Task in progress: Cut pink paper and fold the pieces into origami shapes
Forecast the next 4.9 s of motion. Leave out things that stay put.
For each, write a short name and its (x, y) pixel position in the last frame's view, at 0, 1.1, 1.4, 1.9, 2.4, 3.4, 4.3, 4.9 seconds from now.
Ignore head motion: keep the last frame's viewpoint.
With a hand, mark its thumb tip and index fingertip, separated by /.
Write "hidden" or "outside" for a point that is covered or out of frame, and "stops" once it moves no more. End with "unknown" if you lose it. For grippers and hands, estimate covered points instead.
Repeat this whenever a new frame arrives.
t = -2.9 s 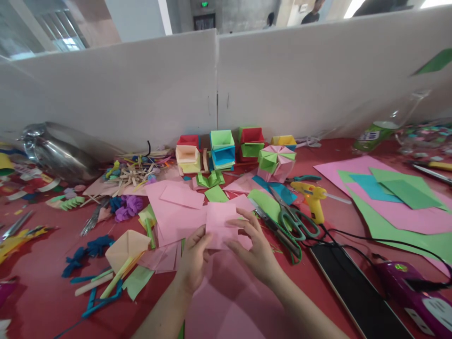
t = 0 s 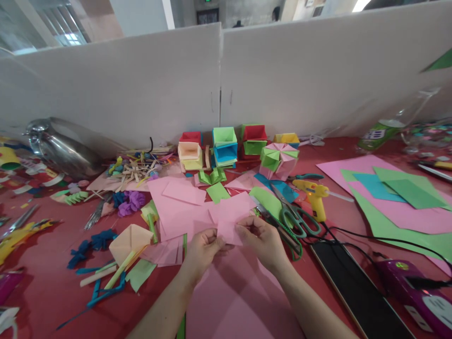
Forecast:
small pink paper piece: (232, 222) (235, 218) (234, 227) (234, 228) (231, 231) (225, 216) (227, 234) (222, 231)
left hand: (228, 233)/(230, 236) (224, 233)/(220, 223) (225, 236)/(222, 233) (225, 237)/(220, 231) (228, 234)/(225, 239) (223, 229)/(225, 226) (220, 229)/(225, 237) (203, 222)/(223, 220)
right hand: (238, 226)/(240, 228) (243, 221)/(244, 224) (243, 220)/(245, 225) (241, 223)/(242, 225) (239, 225)/(239, 226) (234, 227)/(235, 225) (234, 232)/(232, 237) (236, 233)/(222, 225)

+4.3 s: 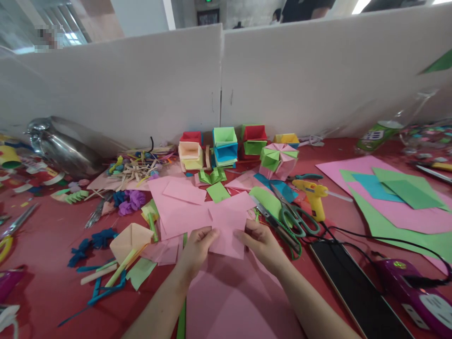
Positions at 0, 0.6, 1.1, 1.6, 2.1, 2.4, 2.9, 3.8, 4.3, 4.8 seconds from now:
small pink paper piece: (227, 233) (222, 230) (221, 233) (223, 239) (224, 239) (225, 237) (226, 238) (227, 237) (228, 243) (230, 245)
left hand: (220, 228)/(225, 236) (204, 221)/(223, 219) (227, 235)/(234, 226) (232, 239)/(242, 237) (232, 237)/(243, 239) (228, 236)/(235, 234) (224, 236)/(230, 234) (220, 234)/(228, 227) (224, 238)/(228, 233) (228, 245)/(230, 241)
right hand: (234, 231)/(232, 236) (236, 232)/(223, 224) (235, 236)/(229, 226) (232, 234)/(231, 239) (232, 233)/(230, 238) (232, 234)/(228, 234) (233, 234)/(233, 234) (235, 231)/(236, 230) stops

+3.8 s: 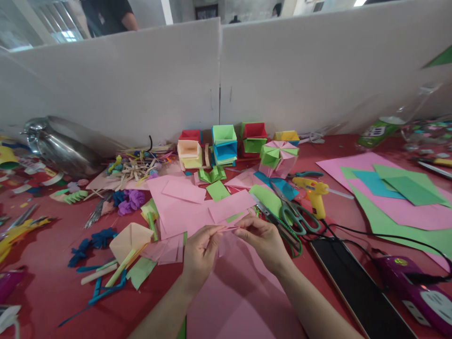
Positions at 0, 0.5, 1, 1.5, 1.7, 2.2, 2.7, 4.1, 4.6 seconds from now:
small pink paper piece: (227, 235) (228, 241) (229, 244) (229, 246) (227, 248) (226, 250) (227, 245) (226, 238) (224, 240)
left hand: (220, 233)/(228, 225) (223, 237)/(227, 231) (227, 244)/(230, 239) (216, 232)/(225, 236) (215, 233)/(222, 239) (218, 237)/(227, 239) (225, 239)/(233, 234) (221, 238)/(229, 230) (221, 238)/(227, 235)

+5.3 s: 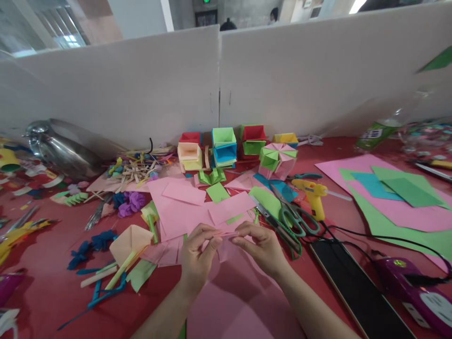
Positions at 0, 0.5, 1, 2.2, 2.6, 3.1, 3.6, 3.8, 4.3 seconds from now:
small pink paper piece: (225, 244) (226, 242) (226, 249) (225, 242) (226, 234) (225, 228) (223, 238) (223, 236) (224, 232)
left hand: (220, 238)/(225, 233) (215, 230)/(219, 233) (221, 234)/(220, 248) (219, 229)/(218, 241) (218, 227)/(219, 239) (222, 230)/(220, 233) (220, 229)/(219, 231) (220, 227)/(219, 235) (232, 242)/(221, 221)
right hand: (232, 238)/(233, 241) (231, 234)/(234, 242) (229, 240)/(231, 247) (229, 232)/(230, 240) (231, 231)/(235, 238) (229, 233)/(234, 240) (231, 233)/(230, 232) (231, 232)/(230, 223) (231, 233)/(232, 230)

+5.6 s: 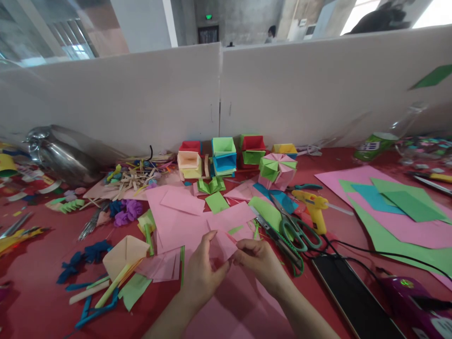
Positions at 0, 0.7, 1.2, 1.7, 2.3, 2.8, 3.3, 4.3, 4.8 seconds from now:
right hand: (230, 252)/(233, 261) (229, 254)/(232, 261) (229, 252)/(234, 261) (231, 250)/(237, 259) (234, 239)/(242, 252) (226, 248)/(232, 258) (227, 248)/(237, 260) (237, 243)/(247, 260) (245, 231)/(238, 253)

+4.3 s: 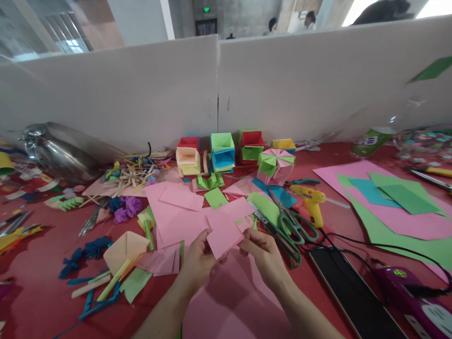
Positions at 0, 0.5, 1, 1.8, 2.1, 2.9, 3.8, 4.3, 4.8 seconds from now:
small pink paper piece: (225, 237) (220, 235) (226, 232) (226, 250) (227, 250) (228, 252) (229, 251) (232, 254) (230, 236)
left hand: (230, 250)/(222, 242) (227, 250)/(221, 237) (222, 242)/(223, 247) (223, 248)/(220, 262) (223, 247)/(223, 252) (219, 249)/(219, 257) (217, 247)/(226, 248) (216, 241)/(221, 254) (209, 234)/(213, 244)
right hand: (236, 236)/(245, 253) (243, 225)/(237, 246) (237, 229)/(236, 236) (234, 242)/(235, 249) (235, 242)/(234, 245) (235, 241)/(234, 241) (237, 235)/(231, 235) (237, 233)/(230, 234) (235, 237)/(233, 224)

